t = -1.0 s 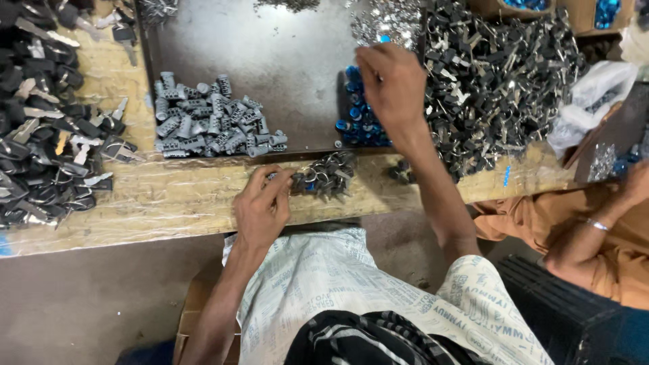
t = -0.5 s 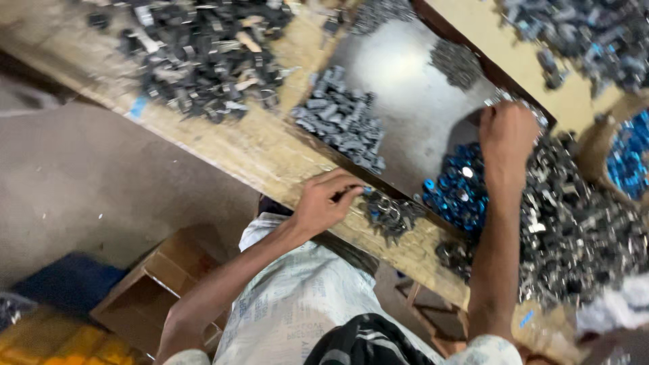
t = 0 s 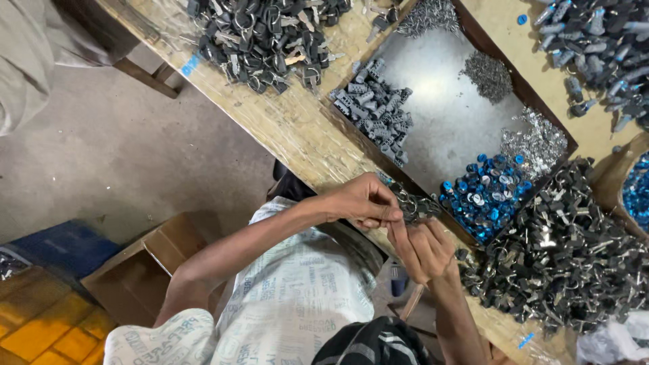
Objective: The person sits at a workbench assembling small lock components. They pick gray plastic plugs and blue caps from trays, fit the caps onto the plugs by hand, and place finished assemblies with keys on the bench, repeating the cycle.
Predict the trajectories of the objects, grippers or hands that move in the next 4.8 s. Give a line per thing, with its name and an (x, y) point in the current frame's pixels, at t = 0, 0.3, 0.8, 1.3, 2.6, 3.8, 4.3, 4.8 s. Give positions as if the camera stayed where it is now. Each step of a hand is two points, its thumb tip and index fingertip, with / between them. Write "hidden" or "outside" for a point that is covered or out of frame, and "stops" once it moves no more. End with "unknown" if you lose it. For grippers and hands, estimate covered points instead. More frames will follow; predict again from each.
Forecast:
tiny silver metal lock piece: hidden hidden hidden hidden (386, 227) hidden hidden (383, 210)
left hand: (400, 214)/(394, 223) (383, 200)/(387, 201) (368, 170)/(367, 172) (360, 163)/(357, 170) (384, 223)/(382, 226) (366, 180)/(364, 180) (357, 175)/(357, 182) (376, 201)/(381, 209)
right hand: (394, 218)/(398, 215) (431, 205)/(435, 200) (468, 128)/(472, 120) (454, 108)/(453, 103) (389, 233)/(387, 230) unknown

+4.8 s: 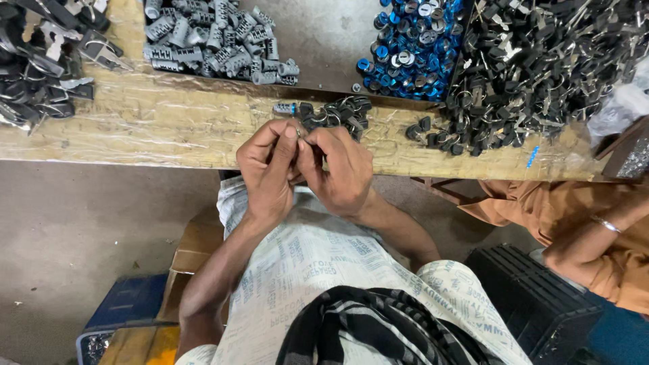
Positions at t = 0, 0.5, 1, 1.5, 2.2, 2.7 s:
gray slotted lock plug: (289, 68) (289, 68) (289, 68) (288, 68) (317, 136) (314, 140)
tiny silver metal lock piece: (300, 136) (293, 130) (262, 116) (279, 123) (304, 134) (308, 133)
left hand: (288, 131)/(300, 135) (288, 135)/(296, 135) (260, 121)/(268, 126) (265, 121)/(271, 127) (296, 127)/(301, 139) (303, 134)/(298, 144)
right hand: (304, 139)/(313, 137) (307, 144)/(302, 132) (293, 75)/(290, 48) (300, 72)/(296, 52) (319, 145)/(321, 124) (317, 151)/(319, 131)

